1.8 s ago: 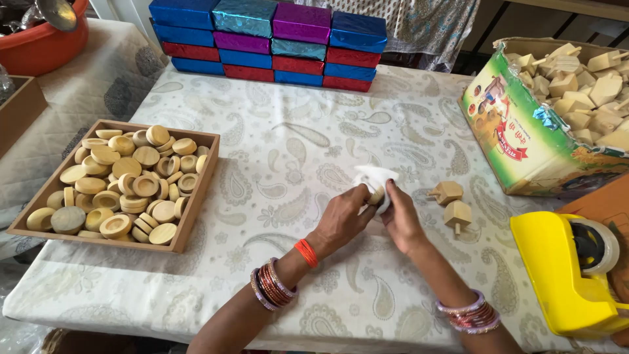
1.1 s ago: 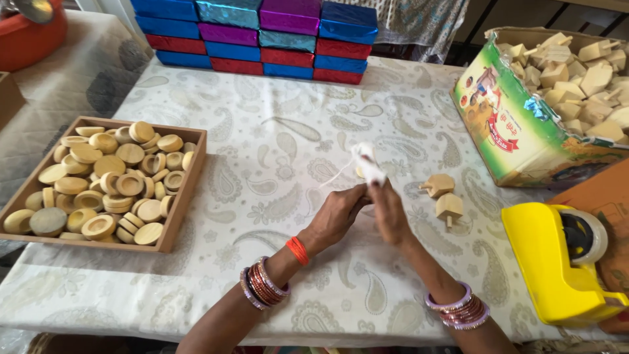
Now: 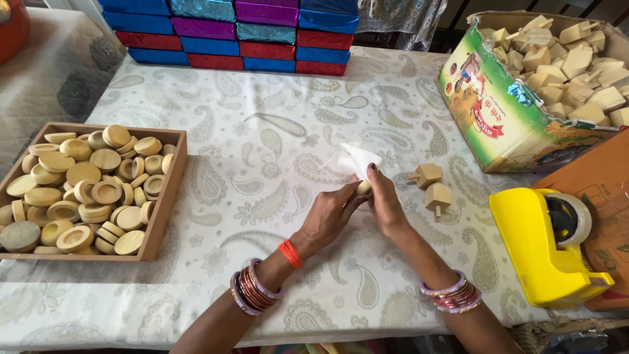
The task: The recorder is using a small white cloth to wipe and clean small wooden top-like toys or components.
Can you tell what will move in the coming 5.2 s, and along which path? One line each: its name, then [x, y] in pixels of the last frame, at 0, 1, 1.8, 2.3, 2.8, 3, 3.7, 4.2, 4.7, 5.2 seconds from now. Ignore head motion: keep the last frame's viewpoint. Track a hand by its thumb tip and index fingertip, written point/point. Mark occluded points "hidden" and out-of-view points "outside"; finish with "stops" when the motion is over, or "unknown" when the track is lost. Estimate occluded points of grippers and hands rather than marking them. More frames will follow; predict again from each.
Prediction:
small white cloth: [360, 161] [352, 160] [349, 162] [361, 159] [357, 157] [338, 169] [335, 172] [330, 178] [339, 174] [338, 169]
left hand: [362, 197]/[362, 185] [353, 191]/[353, 180] [355, 195]/[362, 191] [356, 191]/[358, 174] [357, 190]/[359, 171] [344, 187]/[345, 178] [341, 192]/[345, 188] [338, 191]/[342, 184] [338, 187]/[341, 174] [334, 179]/[339, 175]
right hand: [375, 168]/[356, 180] [359, 181]/[359, 156] [358, 182]/[352, 154] [371, 172]/[358, 190] [381, 165]/[362, 173] [364, 175]/[349, 172] [337, 201]/[331, 171] [332, 207]/[328, 173] [339, 203]/[334, 171] [338, 198]/[330, 170]

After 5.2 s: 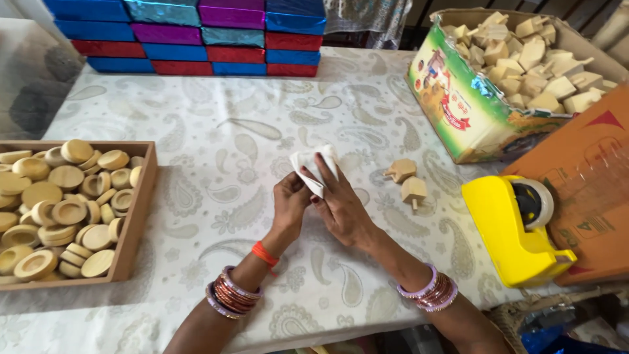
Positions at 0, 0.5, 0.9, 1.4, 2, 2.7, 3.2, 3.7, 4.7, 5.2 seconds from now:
small white cloth: [313, 168] [357, 152] [364, 144] [358, 151] [344, 158] [323, 165] [334, 153] [327, 170] stops
small round wooden cup piece: hidden [309, 186] [299, 205] stops
small round wooden lid piece: [334, 164] [334, 164] [334, 164] [337, 167] [340, 192] [326, 182] [315, 174] [308, 172] [321, 181] [321, 179]
left hand: [311, 179]/[315, 175] [304, 179]/[310, 182] [299, 181]/[302, 169] [332, 175]/[328, 166] [341, 201]/[334, 185] [325, 173]/[319, 165] [329, 174]/[316, 167] [320, 174]/[311, 163] [328, 188]/[312, 165] [327, 184]/[314, 164]
right hand: [314, 197]/[305, 169] [369, 155]/[357, 155] [366, 161]/[366, 135] [363, 163]/[360, 140] [355, 160]/[346, 163] [331, 179]/[325, 156] [343, 161]/[334, 162] [340, 170]/[327, 170] [344, 182]/[332, 189] [342, 177]/[327, 184]

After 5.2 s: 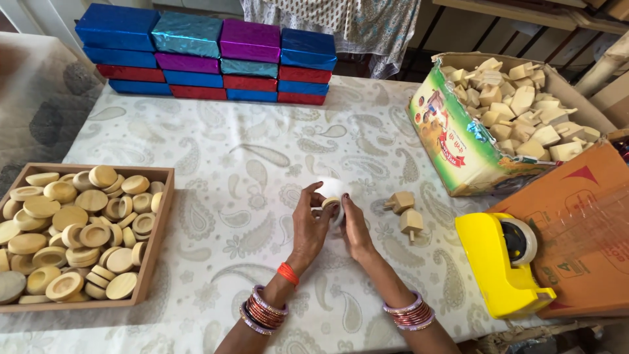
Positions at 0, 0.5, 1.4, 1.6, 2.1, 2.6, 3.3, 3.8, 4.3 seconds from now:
small white cloth: [333, 193] [330, 194] [324, 200] [327, 203] [340, 215] [347, 193] [323, 193] [345, 194] [360, 193]
small round wooden lid piece: [330, 204] [325, 200] [316, 194] [312, 202] [323, 193] [319, 197] hidden hidden hidden
left hand: [334, 206]/[322, 186] [317, 200]/[328, 190] [310, 190]/[321, 191] [308, 189]/[316, 204] [325, 202]/[327, 185] [309, 189]/[320, 188] [319, 183]/[337, 181] [337, 200]/[350, 193] [349, 203]/[359, 201]
right hand: [347, 198]/[332, 203] [334, 207]/[337, 181] [331, 213]/[325, 196] [341, 221]/[320, 201] [345, 204]/[335, 198] [357, 195]/[351, 184] [330, 220]/[328, 186] [346, 207]/[338, 199] [358, 206]/[349, 202]

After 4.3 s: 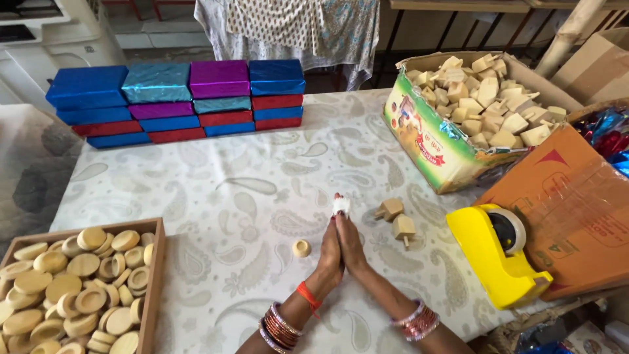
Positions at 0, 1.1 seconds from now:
right hand: [341, 220]/[333, 217] [349, 198]/[346, 192]

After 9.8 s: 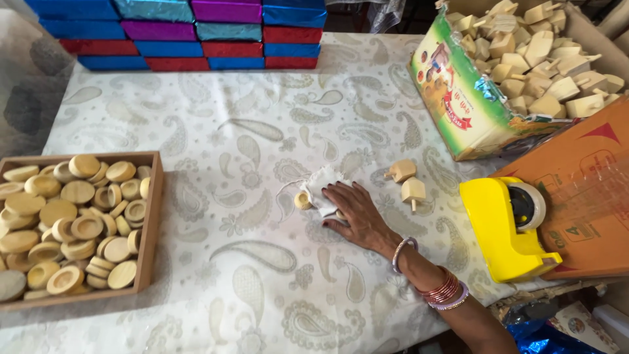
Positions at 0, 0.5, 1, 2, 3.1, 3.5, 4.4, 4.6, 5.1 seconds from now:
small white cloth: [322, 188] [318, 183] [360, 173] [328, 179] [330, 193] [348, 192] [342, 186] [345, 182] [333, 194]
small round wooden cup piece: [303, 201] [303, 201] [303, 201] [303, 201] [303, 201] [303, 201] [303, 201] [308, 198] [321, 193]
small round wooden lid piece: hidden [344, 210] [344, 210] hidden hidden [337, 184] [302, 172] [311, 168] [311, 168]
right hand: [325, 225]/[326, 189] [335, 195]/[332, 193] [384, 164]/[373, 158] [336, 205]/[331, 172] [350, 202]/[339, 196] [346, 191]/[340, 185] [349, 191]/[345, 182] [350, 190]/[347, 182] [347, 204]/[336, 190]

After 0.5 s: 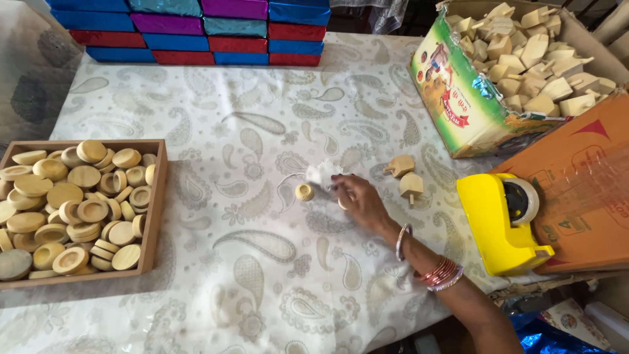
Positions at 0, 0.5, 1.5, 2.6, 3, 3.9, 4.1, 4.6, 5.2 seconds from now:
small white cloth: [321, 176] [363, 166] [331, 171] [333, 185] [351, 185] [345, 179] [348, 176] [336, 186] [352, 173]
small round wooden cup piece: [305, 192] [305, 192] [305, 192] [305, 192] [305, 192] [305, 192] [310, 190] [324, 185] [334, 180]
small round wooden lid piece: [342, 204] [342, 204] hidden hidden [340, 177] [306, 165] [314, 161] stops
right hand: [337, 188]/[334, 186] [386, 158]/[375, 152] [338, 196]/[334, 164] [352, 194]/[342, 189] [349, 184]/[342, 178] [351, 184]/[348, 175] [353, 184]/[350, 176] [349, 196]/[339, 181] [347, 189]/[346, 181]

